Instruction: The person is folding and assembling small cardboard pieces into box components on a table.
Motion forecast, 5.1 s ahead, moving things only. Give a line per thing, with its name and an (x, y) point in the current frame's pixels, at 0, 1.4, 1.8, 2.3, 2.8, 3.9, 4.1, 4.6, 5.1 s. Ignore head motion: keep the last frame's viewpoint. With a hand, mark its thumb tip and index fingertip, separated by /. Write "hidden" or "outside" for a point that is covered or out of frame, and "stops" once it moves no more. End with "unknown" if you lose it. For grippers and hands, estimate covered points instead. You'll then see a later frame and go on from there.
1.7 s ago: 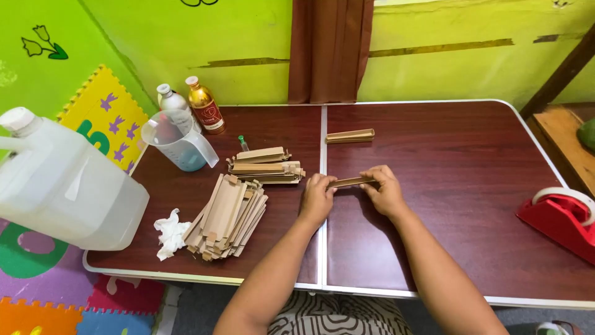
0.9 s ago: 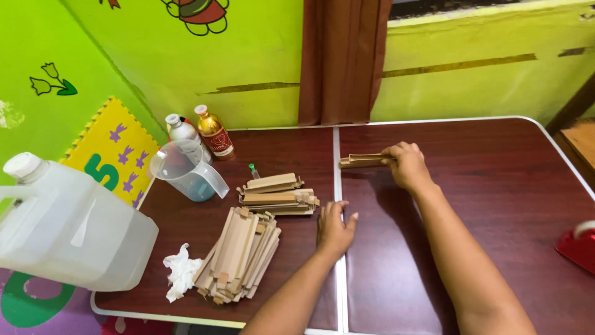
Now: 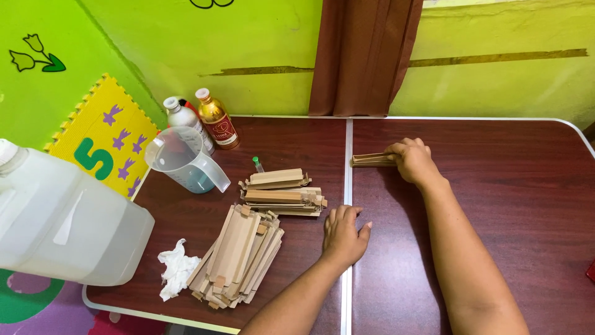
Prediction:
left hand: (369, 227)/(361, 212) (369, 229)/(361, 213) (369, 230)/(360, 214) (369, 230)/(361, 214) (369, 230)/(361, 214) (371, 226)/(363, 210) (371, 225)/(363, 208) (364, 211)/(359, 197) (303, 196)/(298, 186)
right hand: (389, 157)/(388, 153) (406, 169)/(402, 141) (403, 167)/(400, 147) (399, 165)/(397, 150) (399, 166)/(397, 150) (402, 183)/(422, 167) (399, 193)/(417, 179) (397, 201)/(410, 186) (397, 203)/(406, 187)

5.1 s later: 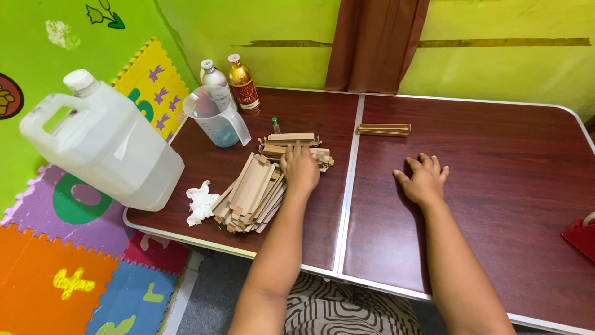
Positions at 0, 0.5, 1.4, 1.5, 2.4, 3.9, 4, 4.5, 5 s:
creased cardboard box blank: (251, 185) (239, 199) (331, 162) (338, 169) (369, 164) (395, 161) (394, 162) (381, 165) (368, 169)
flat cardboard box blank: hidden hidden (330, 161) (337, 168) (368, 164) (267, 162) stops
left hand: (312, 158)/(308, 150) (275, 158)/(258, 146) (322, 153)/(317, 146) (330, 160)/(324, 153) (362, 168)/(364, 171) (283, 163)/(285, 166) (295, 160)/(291, 161) (374, 176)/(358, 166) (355, 174)/(356, 168)
right hand: (396, 172)/(406, 160) (395, 173)/(407, 160) (389, 170)/(391, 163) (377, 173)/(377, 167) (379, 172)/(386, 162) (401, 164)/(409, 160) (401, 164)/(409, 159) (387, 168)/(396, 167) (379, 170)/(387, 173)

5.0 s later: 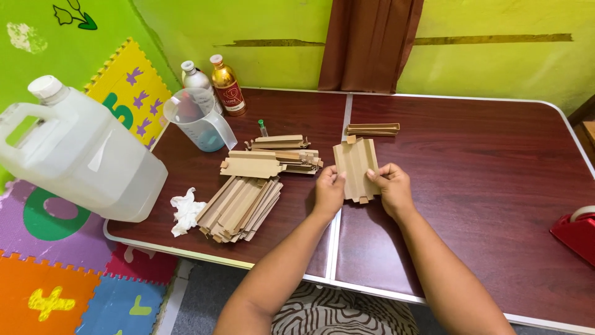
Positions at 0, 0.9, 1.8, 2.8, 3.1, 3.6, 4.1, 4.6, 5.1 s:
creased cardboard box blank: (357, 169) (358, 167) (357, 170) (352, 172) (350, 176) (350, 179) (352, 181) (348, 181) (348, 185)
left hand: (344, 174)/(345, 168) (338, 165)/(344, 170) (347, 175)/(343, 172) (350, 171)/(348, 175) (342, 164)/(342, 173) (331, 160)/(332, 170) (335, 162)/(335, 166) (346, 173)/(344, 169) (350, 176)/(348, 177)
right hand: (368, 170)/(376, 172) (363, 178)/(370, 173) (358, 183)/(363, 176) (350, 192)/(354, 185) (351, 195)/(355, 189) (353, 199)/(357, 192) (354, 201)/(358, 195) (356, 189)/(357, 183) (359, 191)/(359, 182)

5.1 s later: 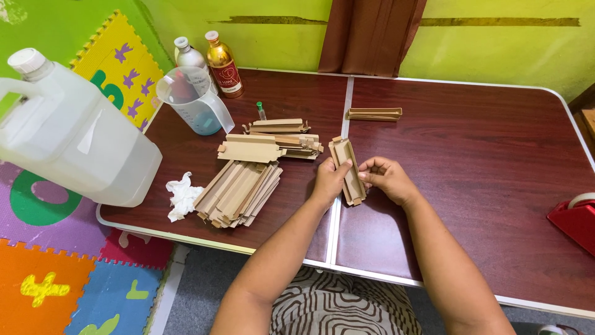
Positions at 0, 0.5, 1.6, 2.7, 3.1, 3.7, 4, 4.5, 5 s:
left hand: (351, 160)/(348, 162) (352, 157)/(355, 161) (356, 160)/(353, 163) (349, 154)/(351, 161) (356, 161)/(355, 166) stops

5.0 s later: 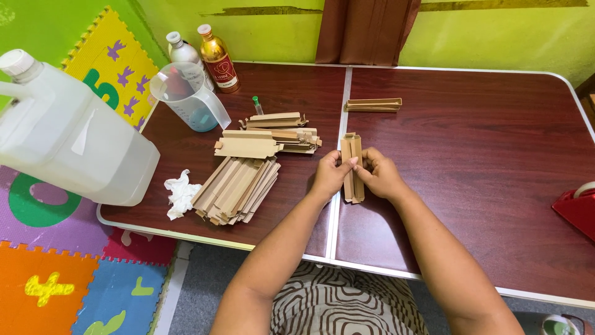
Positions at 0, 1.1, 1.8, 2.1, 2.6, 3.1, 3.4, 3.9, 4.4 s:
creased cardboard box blank: (352, 167) (336, 151) (330, 150) (328, 149) (347, 159) (350, 163) (352, 164) stops
left hand: (359, 157)/(354, 160) (337, 141)/(332, 147) (323, 140)/(324, 144) (319, 141)/(320, 144) (343, 150)/(341, 151) (351, 151)/(348, 160) (355, 154)/(350, 161) (329, 141)/(333, 140) (329, 143)/(328, 142)
right hand: (355, 167)/(355, 158) (362, 163)/(354, 150) (361, 173)/(354, 166) (363, 175)/(359, 170) (358, 163)/(359, 151) (355, 166)/(358, 165) (352, 166)/(354, 165) (352, 173)/(354, 171) (354, 170)/(355, 169)

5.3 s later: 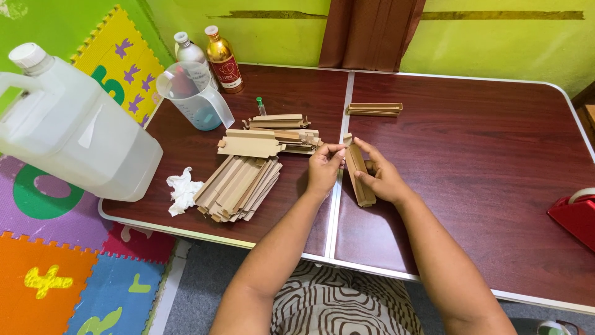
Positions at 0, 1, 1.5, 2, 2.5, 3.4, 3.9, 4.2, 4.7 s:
left hand: (344, 149)/(345, 144) (351, 156)/(347, 151) (350, 156)/(351, 154) (345, 158)/(354, 162) (344, 151)/(349, 147) stops

